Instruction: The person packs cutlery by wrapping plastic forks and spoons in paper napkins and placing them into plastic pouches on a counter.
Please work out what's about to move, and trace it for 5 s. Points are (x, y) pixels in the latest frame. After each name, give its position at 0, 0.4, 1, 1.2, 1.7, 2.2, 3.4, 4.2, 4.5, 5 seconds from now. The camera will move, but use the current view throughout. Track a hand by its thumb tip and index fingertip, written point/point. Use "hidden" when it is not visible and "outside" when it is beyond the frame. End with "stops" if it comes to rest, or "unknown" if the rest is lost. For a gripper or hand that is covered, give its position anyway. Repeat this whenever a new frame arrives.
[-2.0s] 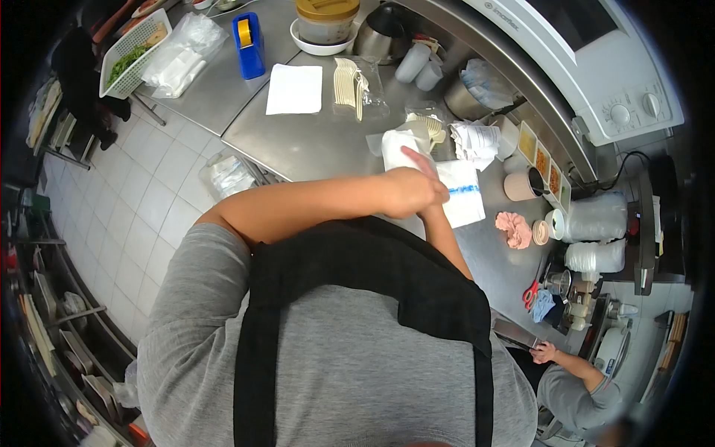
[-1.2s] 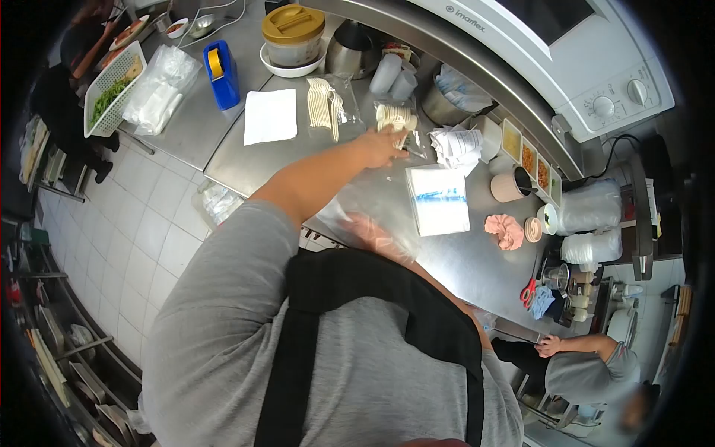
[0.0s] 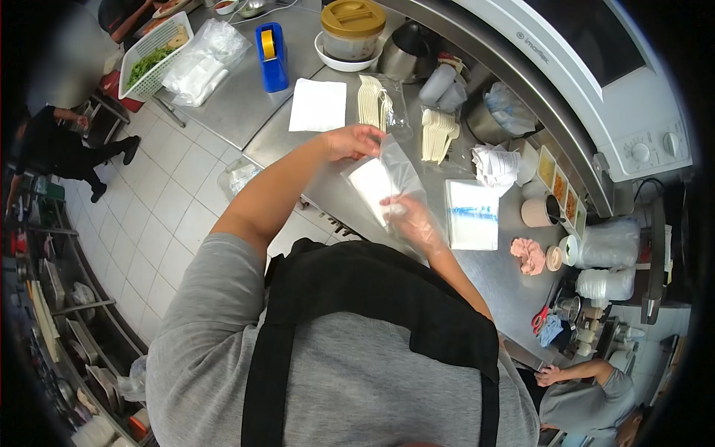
clear plastic pouch: (393, 192) (392, 193) (328, 158) (330, 170) (317, 161) (195, 23) (217, 54) stops
napkin-wrapped cutlery bundle: (377, 190) (373, 189) (302, 163) (302, 164) (283, 160) (190, 43) hidden hidden hidden hidden
white paper napkin: (318, 106) (318, 106) (318, 106) (318, 106) (318, 106) (318, 106) (318, 106) (324, 98) (321, 100) (363, 174)
left hand: (377, 153)/(385, 140) (362, 172)/(370, 159) (282, 154)/(274, 114) (280, 155)/(270, 114) (259, 145)/(273, 136) (182, 52)/(168, 53) (200, 48)/(190, 47) (327, 117)/(327, 110) (321, 126)/(322, 118) (347, 198)/(356, 189)
right hand: (389, 221)/(382, 201) (386, 221)/(385, 192) (426, 207)/(441, 190) (390, 162)/(414, 145) (387, 159)/(399, 145) (388, 159)/(402, 144) (391, 165)/(397, 154) (455, 233)/(474, 225) (473, 228)/(496, 223) (443, 170)/(444, 168)

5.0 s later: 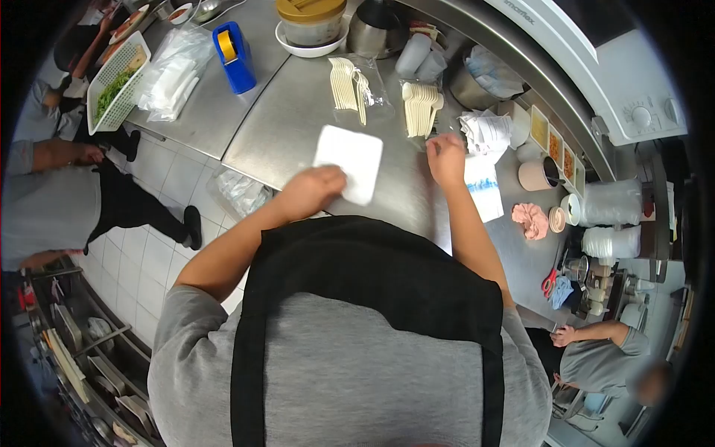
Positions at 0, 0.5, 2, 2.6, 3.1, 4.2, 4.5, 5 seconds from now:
white paper napkin: (347, 163) (357, 175) stops
cream plastic fork: hidden hidden (378, 169) (385, 180) (385, 180) (377, 168) (360, 165) (354, 169)
cream plastic spoon: hidden hidden (439, 188) (427, 201) (425, 198) (380, 173) (358, 166) (352, 168)
left hand: (335, 192)/(342, 181) (362, 127)/(366, 125) (393, 222)/(404, 218) (328, 219)/(335, 204) (326, 217)/(334, 202) (322, 210)/(327, 203) stops
right hand: (431, 146)/(433, 143) (425, 135)/(433, 132) (441, 208)/(447, 207) (433, 208)/(439, 203) (426, 200)/(431, 195) (385, 184)/(390, 178) (371, 179)/(375, 173) (361, 182)/(363, 173)

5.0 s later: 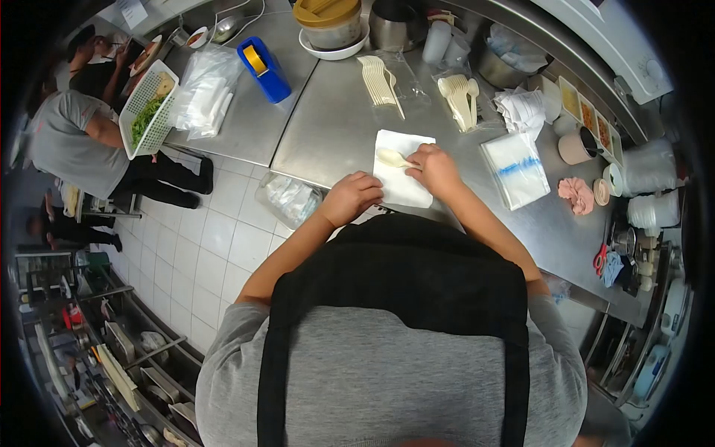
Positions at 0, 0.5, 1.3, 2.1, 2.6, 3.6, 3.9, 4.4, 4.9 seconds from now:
white paper napkin: (403, 169) (403, 151) (428, 161) (585, 269) (588, 251) (545, 196) (511, 191) (519, 191) (558, 178)
stack of blue-striped plastic pouches: (516, 169) (516, 169) (516, 169) (516, 169) (518, 171) (531, 167) stops
left hand: (380, 203)/(379, 196) (385, 152)/(381, 147) (410, 150)/(407, 140) (569, 193)/(572, 188) (536, 182)/(541, 173) (462, 162)/(461, 159) (503, 163)/(494, 159) (497, 161)/(490, 157) (469, 154)/(466, 149)
right hand: (409, 172)/(410, 163) (415, 168)/(419, 156) (432, 162)/(422, 132) (580, 277)/(580, 267) (583, 259)/(582, 249) (533, 189)/(537, 177) (503, 173)/(508, 171) (506, 178)/(514, 173) (550, 172)/(554, 174)

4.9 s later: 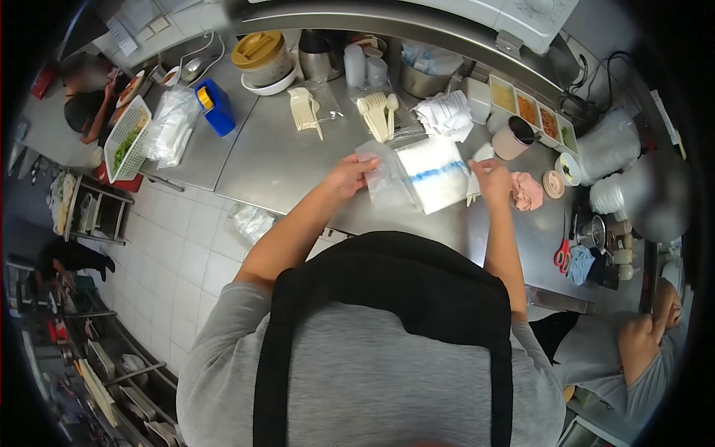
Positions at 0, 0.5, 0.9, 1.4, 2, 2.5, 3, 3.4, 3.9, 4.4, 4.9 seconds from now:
white paper napkin: (479, 170) (397, 192) (414, 173) (411, 176) (379, 198) (392, 180) (391, 185) (393, 171) (405, 143) (371, 181) (330, 192)
clear plastic pouch with blue print: (387, 177) (366, 182) (374, 173) (394, 182) (346, 206) (355, 177) (347, 155) (371, 171) (396, 136) (389, 181) (345, 183)
left hand: (376, 161)/(376, 158) (361, 180)/(364, 180) (317, 161)/(319, 161) (311, 131)/(304, 125) (370, 184)/(359, 185) (333, 170)/(345, 166) (344, 159)/(361, 141) (358, 162)/(378, 139) (388, 190)/(420, 172) (355, 157)/(365, 116) (329, 148)/(326, 150)
right hand: (471, 167)/(479, 168) (395, 182)/(399, 172) (411, 179)/(415, 170) (409, 181)/(412, 172) (372, 192)/(377, 190) (385, 184)/(390, 182) (389, 203)/(385, 186) (387, 196)/(383, 180) (404, 166)/(405, 150) (377, 195)/(370, 181) (343, 206)/(334, 195)

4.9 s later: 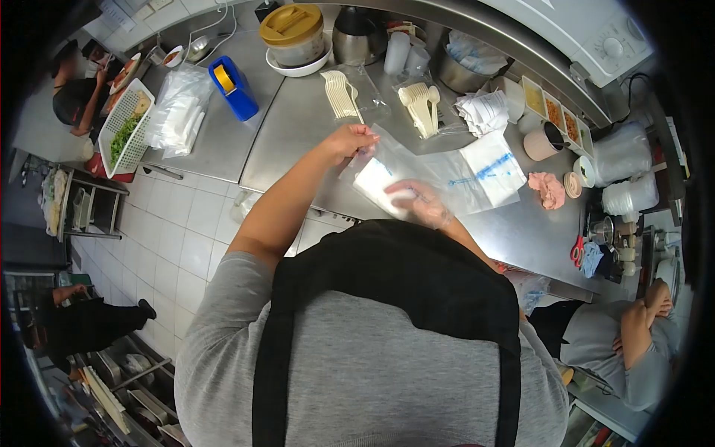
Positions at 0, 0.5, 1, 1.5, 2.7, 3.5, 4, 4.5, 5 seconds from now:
white paper napkin: (381, 188) (369, 186) (336, 153) (250, 152) (194, 134) stops
clear plastic pouch with blue print: (397, 179) (392, 188) (364, 146) (268, 136) (187, 115) stops
stack of blue-striped plastic pouches: (494, 168) (494, 168) (494, 168) (494, 168) (494, 168) (494, 168) (495, 167) (476, 175) (516, 174)
clear plastic pouch with blue print: (456, 182) (456, 182) (456, 182) (456, 182) (456, 182) (455, 185) (464, 187) (450, 182) (475, 170)
left hand: (379, 140)/(375, 142) (370, 141)/(374, 137) (314, 138)/(319, 128) (223, 151)/(214, 138) (257, 90)/(221, 90) (272, 120)/(225, 121) (455, 203)/(459, 166) (456, 200)/(458, 172) (456, 190)/(456, 160)
right hand: (401, 205)/(390, 193) (384, 211)/(374, 194) (472, 185)/(485, 160) (379, 131)/(392, 110) (404, 190)/(411, 176) (455, 225)/(464, 211) (518, 192)/(526, 179) (491, 181)/(504, 165) (544, 182)/(553, 173)

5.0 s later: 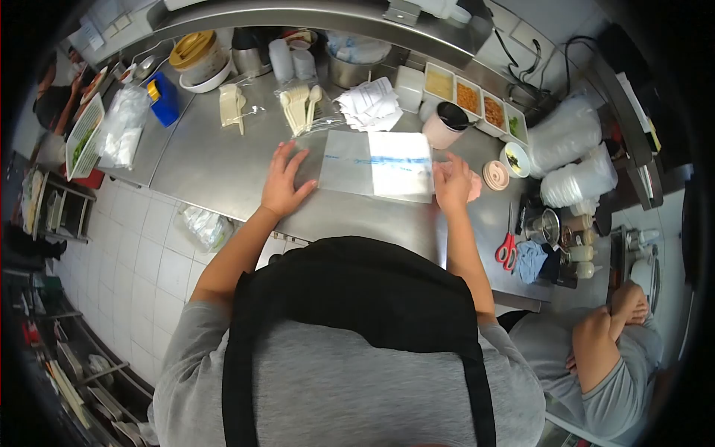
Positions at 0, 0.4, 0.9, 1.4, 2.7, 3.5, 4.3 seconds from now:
left hand: (313, 182)/(307, 151) (310, 182)/(301, 153) (278, 136)/(277, 95) unknown
right hand: (438, 168)/(449, 157) (470, 207)/(477, 206) unknown

